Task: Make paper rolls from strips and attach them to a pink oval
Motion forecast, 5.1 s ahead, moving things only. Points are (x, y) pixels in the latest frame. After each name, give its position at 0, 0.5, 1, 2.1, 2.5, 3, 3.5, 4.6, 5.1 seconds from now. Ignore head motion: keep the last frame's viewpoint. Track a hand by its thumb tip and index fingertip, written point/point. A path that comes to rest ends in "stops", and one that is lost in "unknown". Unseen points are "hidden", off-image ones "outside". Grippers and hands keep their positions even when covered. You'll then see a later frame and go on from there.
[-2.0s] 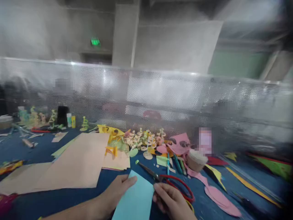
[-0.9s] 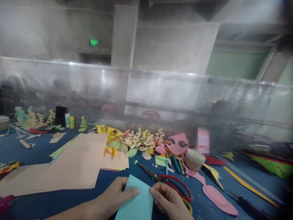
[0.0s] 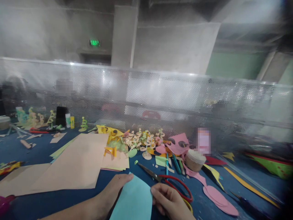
light blue paper sheet: (134, 199) (136, 200) (130, 198) (127, 187) (128, 184) (127, 185) (126, 185) (122, 187) (122, 187)
pink oval with paper rolls: (161, 149) (161, 149) (161, 149) (161, 149) (160, 146) (160, 146) (159, 148) (162, 142) (162, 142)
left hand: (134, 173)/(135, 191) (130, 169)/(138, 192) (146, 186)/(145, 194) (130, 173)/(132, 177) (132, 169)/(130, 171) (132, 171)/(130, 174) (131, 171)/(130, 174) (130, 177)/(130, 181) (131, 177)/(131, 180)
right hand: (151, 187)/(152, 198) (149, 191)/(154, 200) (141, 204)/(150, 200) (137, 177)/(134, 179) (162, 148)/(156, 143) (161, 156)/(157, 156) (160, 154)/(157, 154) (139, 154)/(136, 156) (138, 154)/(136, 154)

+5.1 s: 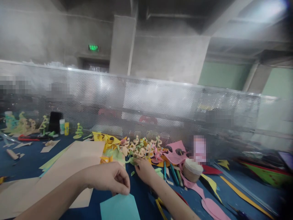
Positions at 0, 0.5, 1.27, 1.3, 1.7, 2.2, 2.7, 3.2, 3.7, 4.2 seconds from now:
light blue paper sheet: (119, 208) (123, 207) (127, 210) (127, 210) (128, 210) (128, 211) (129, 212) stops
left hand: (129, 196)/(129, 199) (131, 189)/(130, 193) (133, 190)/(132, 193) (133, 190)/(133, 192) (134, 189)/(132, 194) (133, 190)/(132, 192) (132, 193)/(132, 194) (133, 191)/(132, 193) (133, 191)/(133, 194) (131, 191)/(131, 197)
right hand: (136, 164)/(133, 164) (143, 165)/(140, 167) (135, 187)/(139, 198) (135, 187)/(138, 198) (135, 189)/(137, 196) (136, 191)/(136, 195) (137, 193)/(135, 195) (137, 189)/(138, 198) (137, 190)/(137, 197) (136, 192)/(136, 197)

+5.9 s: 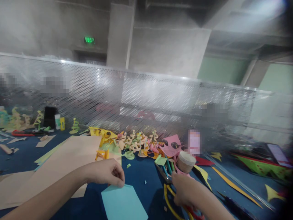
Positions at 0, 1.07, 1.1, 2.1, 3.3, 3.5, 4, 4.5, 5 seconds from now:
light blue paper sheet: (124, 204) (126, 202) (126, 203) (134, 204) (133, 202) (132, 199) (131, 199) (130, 199) (132, 204)
yellow-handled scissors: (171, 197) (158, 188) stops
left hand: (124, 187)/(123, 190) (125, 184)/(125, 187) (126, 185)/(126, 187) (131, 179)/(131, 185) (131, 184)/(131, 185) stops
right hand: (181, 203)/(170, 183) (156, 172)/(154, 172) (150, 171)/(149, 173) (133, 177)/(136, 186) (132, 181)/(134, 187) (131, 181)/(134, 187) (130, 182)/(133, 187) stops

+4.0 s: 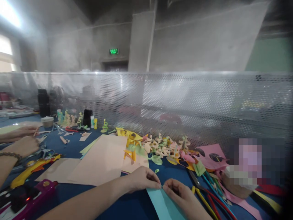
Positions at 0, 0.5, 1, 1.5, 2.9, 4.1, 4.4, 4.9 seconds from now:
light blue paper sheet: (165, 205) (164, 205) (166, 210) (169, 210) (169, 212) (168, 210) (169, 211) (166, 208)
left hand: (163, 190)/(163, 189) (163, 189)/(163, 189) (164, 189)/(163, 190) (164, 188)/(164, 189) (163, 193)/(163, 196) stops

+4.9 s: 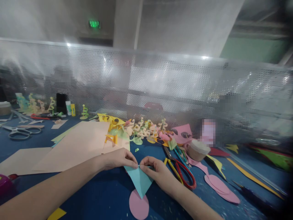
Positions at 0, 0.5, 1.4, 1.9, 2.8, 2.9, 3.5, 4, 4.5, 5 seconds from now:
light blue paper sheet: (140, 180) (140, 180) (140, 181) (139, 179) (139, 177) (139, 177) (138, 177) (138, 173) stops

